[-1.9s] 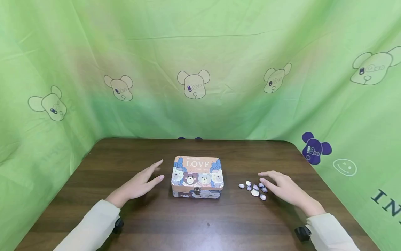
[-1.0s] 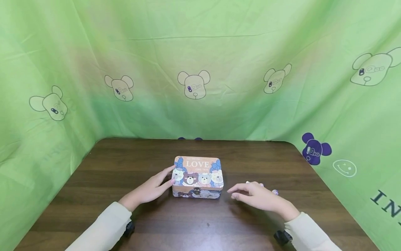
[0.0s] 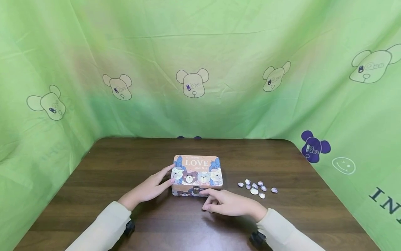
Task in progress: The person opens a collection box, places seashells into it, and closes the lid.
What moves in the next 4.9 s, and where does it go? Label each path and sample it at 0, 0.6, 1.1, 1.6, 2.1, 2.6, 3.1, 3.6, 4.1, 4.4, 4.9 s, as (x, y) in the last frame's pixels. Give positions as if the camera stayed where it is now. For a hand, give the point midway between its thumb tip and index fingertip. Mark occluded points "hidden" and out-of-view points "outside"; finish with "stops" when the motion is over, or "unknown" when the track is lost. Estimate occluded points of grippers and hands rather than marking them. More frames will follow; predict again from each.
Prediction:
bear-print tin box with hinged lid: (197, 176) (197, 176) (197, 176) (197, 176) (197, 176) (197, 174) (197, 171) stops
right hand: (212, 200) (207, 198) (208, 193) (208, 185) (215, 177) (234, 160) (231, 154) (228, 148) (228, 147) (228, 148) (228, 151)

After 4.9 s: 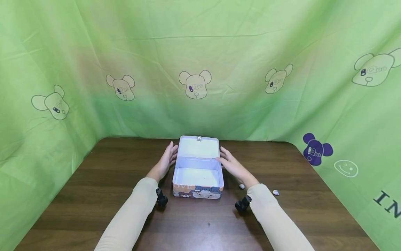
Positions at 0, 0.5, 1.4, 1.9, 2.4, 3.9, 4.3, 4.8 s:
small pale purple seashell: (242, 186) (242, 186) (242, 186) (242, 186) (242, 186) (242, 178) (237, 171) (219, 166)
left hand: (186, 144) (186, 146) (191, 169) stops
right hand: (230, 152) (229, 156) (236, 164) (246, 168) (252, 179) (250, 177) (244, 170) (227, 167)

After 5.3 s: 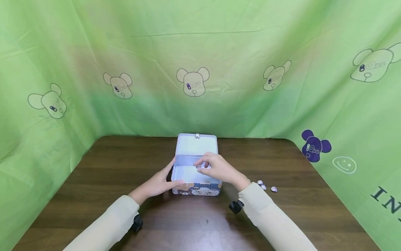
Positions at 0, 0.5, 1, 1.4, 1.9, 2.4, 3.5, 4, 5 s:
small pale purple seashell: (199, 167) (187, 170) (187, 177) stops
larger white seashell: (254, 190) (254, 190) (254, 190) (254, 190) (254, 190) (254, 190) (254, 189) (253, 189) (240, 168)
right hand: (207, 168) (196, 170) (196, 170) (201, 169) (218, 166) (240, 170) (262, 191) (262, 191) (248, 169)

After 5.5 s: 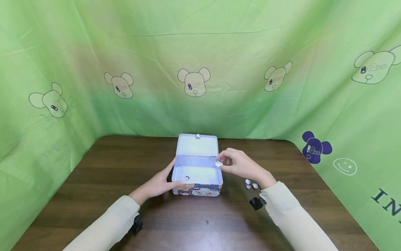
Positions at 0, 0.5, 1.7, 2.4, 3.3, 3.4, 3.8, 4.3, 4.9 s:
larger white seashell: (219, 164) (200, 162) (196, 179) stops
right hand: (228, 165) (210, 163) (205, 163) (230, 165) (255, 177) (256, 178) (256, 183) (257, 183) (259, 176)

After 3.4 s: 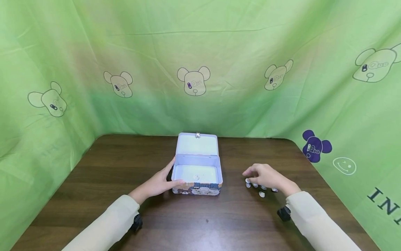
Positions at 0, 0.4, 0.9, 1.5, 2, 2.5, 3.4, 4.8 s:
small white seashell: (247, 181) (247, 181) (248, 181) (249, 174) (240, 169) (220, 165) (193, 166) hidden
right hand: (256, 177) (256, 182) (257, 182) (259, 175) (250, 169) (230, 165) (202, 167) (214, 165)

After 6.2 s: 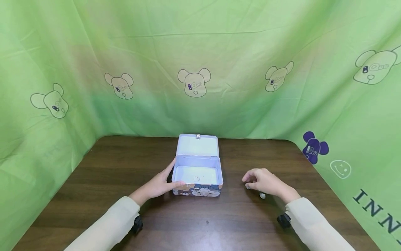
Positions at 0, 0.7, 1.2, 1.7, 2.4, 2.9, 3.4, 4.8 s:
small dark purple seashell: (248, 187) (248, 187) (248, 179) (240, 171) (214, 164) (206, 164) (206, 177) (206, 177)
right hand: (255, 184) (257, 188) (257, 180) (248, 172) (223, 165) (216, 165) (215, 166) (256, 174)

